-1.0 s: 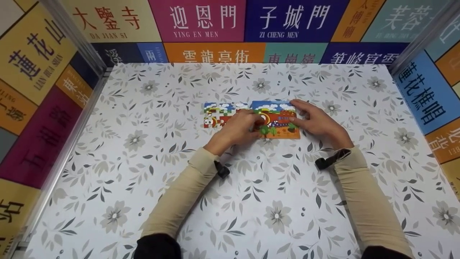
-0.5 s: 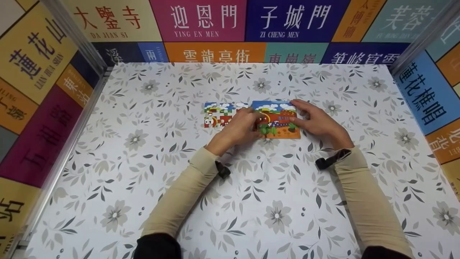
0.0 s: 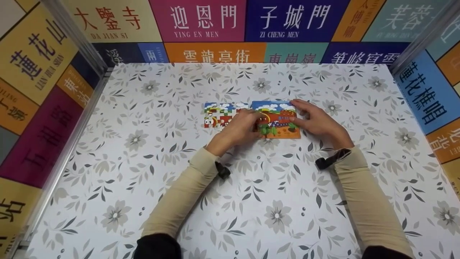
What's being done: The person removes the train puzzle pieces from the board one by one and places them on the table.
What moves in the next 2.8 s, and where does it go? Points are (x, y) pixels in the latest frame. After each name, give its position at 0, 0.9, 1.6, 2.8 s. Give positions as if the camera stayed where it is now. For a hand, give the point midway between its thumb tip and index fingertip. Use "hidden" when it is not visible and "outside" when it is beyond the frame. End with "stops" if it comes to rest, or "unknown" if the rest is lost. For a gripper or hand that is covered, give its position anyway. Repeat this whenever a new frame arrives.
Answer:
small train puzzle piece: (258, 123) (254, 121) (232, 120) (216, 129)
left hand: (269, 124) (263, 115) (244, 115) (220, 126)

